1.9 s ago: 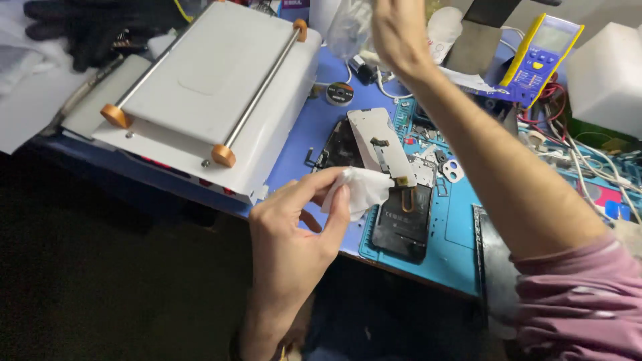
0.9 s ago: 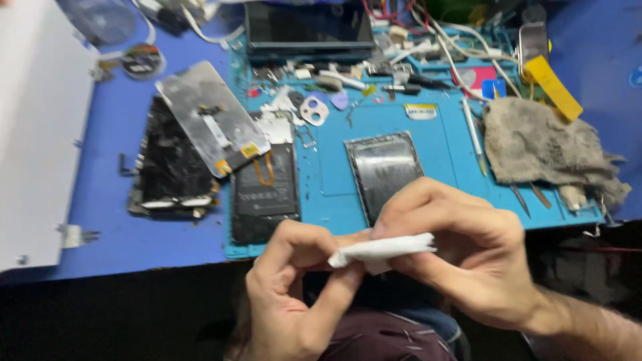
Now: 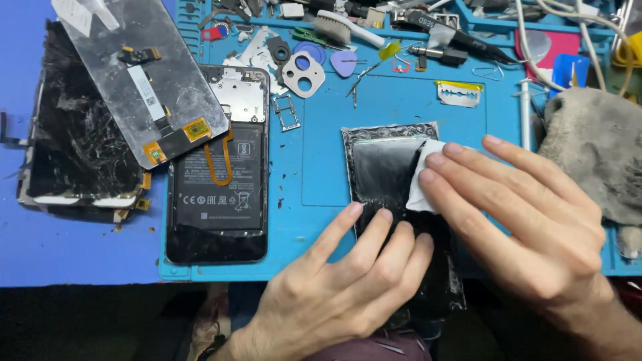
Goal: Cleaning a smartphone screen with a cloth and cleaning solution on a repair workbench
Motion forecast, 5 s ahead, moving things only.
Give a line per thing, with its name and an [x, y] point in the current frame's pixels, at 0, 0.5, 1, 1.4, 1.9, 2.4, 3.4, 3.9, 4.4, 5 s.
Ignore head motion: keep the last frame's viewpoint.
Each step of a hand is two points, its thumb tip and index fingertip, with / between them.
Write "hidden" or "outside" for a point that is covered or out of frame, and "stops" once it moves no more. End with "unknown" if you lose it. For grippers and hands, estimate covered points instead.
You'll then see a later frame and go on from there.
white cleaning cloth: [425, 178] [407, 193] [401, 196] [399, 166] [395, 165] [410, 159] [391, 181] [382, 190] [370, 200] [348, 176]
black smartphone screen panel: [401, 216] [394, 202] [400, 203] [396, 206] [398, 206] [401, 207] [397, 211] [396, 211] [395, 215] [391, 214]
left hand: [408, 272]/[428, 238] [396, 257]/[414, 228] [400, 270]/[412, 242] [399, 267]/[415, 232] [398, 254]/[417, 224] [402, 256]/[420, 228] [395, 259]/[414, 229] [395, 271]/[406, 246] [396, 285]/[397, 268] [394, 282]/[396, 273]
right hand: [456, 201]/[426, 180] [437, 227]/[404, 187] [417, 241]/[389, 193] [425, 212]/[402, 173] [421, 201]/[398, 167] [432, 192]/[407, 160] [413, 209]/[392, 171] [398, 219]/[371, 180] [395, 227]/[361, 188] [376, 217]/[346, 182]

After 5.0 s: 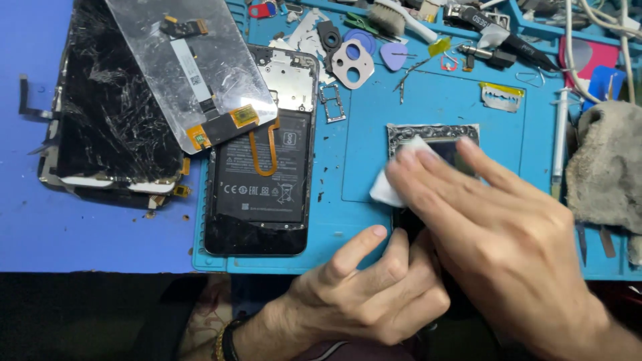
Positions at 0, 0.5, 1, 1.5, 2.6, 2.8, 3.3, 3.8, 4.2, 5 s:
white cleaning cloth: [399, 174] [397, 183] [422, 189] [450, 182] [411, 181] [405, 167] [425, 188] [408, 202] [413, 229] [405, 232]
left hand: [442, 285]/[435, 274] [443, 287]/[434, 280] [444, 283]/[431, 272] [441, 270]/[432, 268] [446, 279]/[436, 267] [442, 281]/[431, 269] [431, 285]/[431, 266] [429, 294]/[414, 287] [425, 294]/[412, 287] [419, 285]/[412, 282]
right hand: [429, 219]/[394, 181] [423, 234]/[394, 187] [441, 233]/[413, 190] [480, 223]/[440, 185] [441, 227]/[406, 181] [434, 226]/[403, 179] [465, 235]/[425, 198] [434, 263]/[406, 212] [433, 275]/[404, 224] [434, 264]/[398, 225]

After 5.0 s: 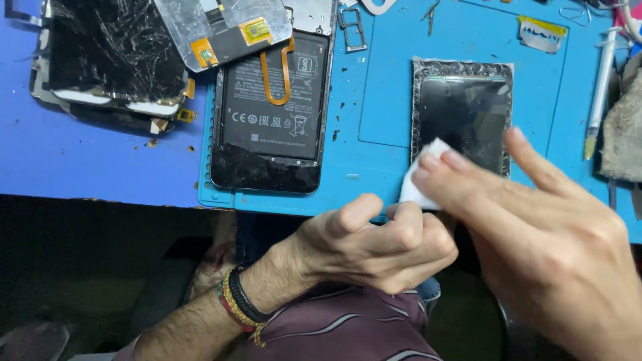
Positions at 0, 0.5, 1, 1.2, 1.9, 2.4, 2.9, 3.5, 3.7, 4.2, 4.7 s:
white cleaning cloth: [424, 176] [426, 179] [436, 186] [452, 178] [459, 160] [481, 168] [499, 167] [506, 149] [515, 187] [620, 208] [627, 224]
black smartphone screen panel: [459, 160] [463, 160] [462, 160] [468, 159] [465, 164] [468, 164] [472, 161] [469, 165] [471, 165] [504, 173] [528, 187]
black bubble wrap pouch: [459, 155] [459, 155] [459, 155] [459, 155] [459, 155] [459, 155] [459, 155] [459, 155] [459, 155] [459, 155] [451, 175]
left hand: [437, 233]/[427, 234] [441, 234]/[424, 236] [442, 237]/[429, 232] [445, 237]/[432, 230] [451, 227]/[445, 219] [454, 220]/[448, 218] [455, 215]/[450, 217] [456, 217]/[454, 214] [462, 212]/[462, 216] [534, 305]/[493, 221] [585, 285]/[558, 228]
right hand: [455, 210]/[417, 169] [459, 218]/[418, 170] [485, 216]/[433, 171] [484, 215]/[441, 168] [502, 185]/[460, 151] [511, 192]/[480, 158] [538, 188]/[493, 156] [552, 190]/[505, 155] [549, 212]/[517, 181] outside/[617, 184] outside/[641, 199]

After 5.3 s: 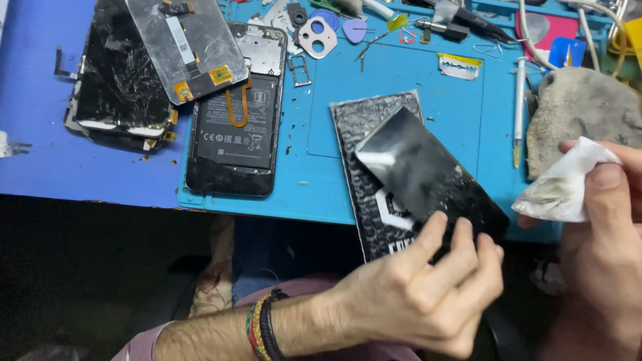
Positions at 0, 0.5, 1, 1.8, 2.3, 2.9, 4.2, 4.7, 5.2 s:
white cleaning cloth: [564, 187] [546, 170] [525, 176] [533, 171] [440, 216] [369, 165] [357, 151] [350, 165] [345, 164]
black smartphone screen panel: [431, 183] [390, 163] [415, 166] [410, 181] [399, 171] [392, 174] [394, 169] [392, 168] [396, 175]
black bubble wrap pouch: [391, 186] [366, 170] [384, 178] [402, 178] [396, 172] stops
left hand: [481, 292]/[491, 247] [413, 287]/[419, 247] [452, 254]/[443, 245] [391, 241]/[401, 125] [370, 218]/[361, 107] [359, 223]/[369, 207] [369, 211]/[372, 189] [352, 190]/[354, 193] [358, 209]/[350, 205]
right hand: [603, 168]/[582, 151] [573, 161]/[547, 152] [472, 167]/[472, 131] [557, 163]/[555, 122] [462, 233]/[449, 204] [371, 193]/[359, 168] [364, 173]/[352, 137] [372, 192]/[342, 158] [370, 188]/[337, 158]

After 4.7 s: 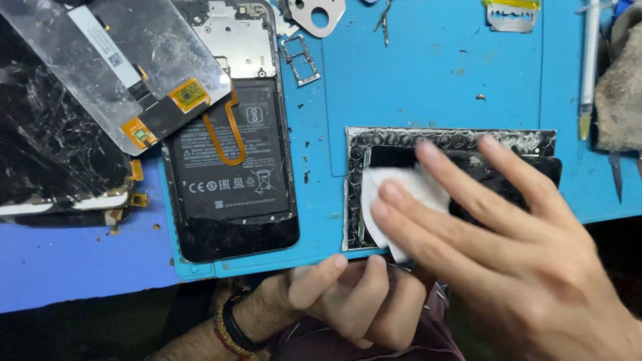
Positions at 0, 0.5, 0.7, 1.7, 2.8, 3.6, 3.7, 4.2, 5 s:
white cleaning cloth: [399, 206] [392, 205] [398, 187] [397, 182] [459, 181] [437, 179] [444, 183] [434, 184] [475, 188]
black smartphone screen panel: [459, 203] [457, 202] [457, 199] [456, 200] hidden hidden [483, 198] [474, 203] [474, 201]
left hand: [411, 245]/[407, 238] [415, 256]/[400, 247] [408, 262]/[406, 260] [423, 262]/[422, 247] unknown
right hand: [443, 247]/[383, 192] [438, 240]/[376, 195] [447, 247]/[378, 201] [435, 210]/[371, 185] [453, 223]/[428, 163] [467, 231]/[427, 175] [475, 236]/[425, 180] [471, 225]/[418, 176] [493, 215]/[429, 175]

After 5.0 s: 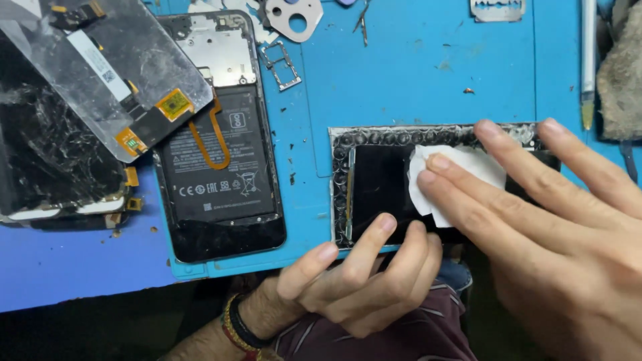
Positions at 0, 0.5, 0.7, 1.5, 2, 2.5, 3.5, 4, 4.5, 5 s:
white cleaning cloth: [451, 180] [458, 168] [454, 180] [457, 195] [463, 184] [477, 217] [578, 325] outside [490, 192] [451, 187]
black smartphone screen panel: [451, 195] [463, 191] [459, 190] [466, 192] [469, 193] [472, 195] [481, 232] [481, 232] [451, 202] [433, 186]
left hand: [425, 268]/[435, 235] [432, 264]/[440, 232] [433, 265]/[441, 231] [432, 266]/[443, 232] [431, 263]/[444, 231] [439, 266]/[443, 245] outside outside [457, 241]/[478, 218] [439, 229]/[439, 204]
right hand: [470, 207]/[407, 169] [468, 202]/[405, 162] [504, 213]/[424, 176] [458, 201]/[406, 153] [463, 208]/[413, 161] [528, 246]/[451, 195] [525, 324]/[535, 298] outside [534, 243]/[505, 203] [476, 180]/[467, 171]

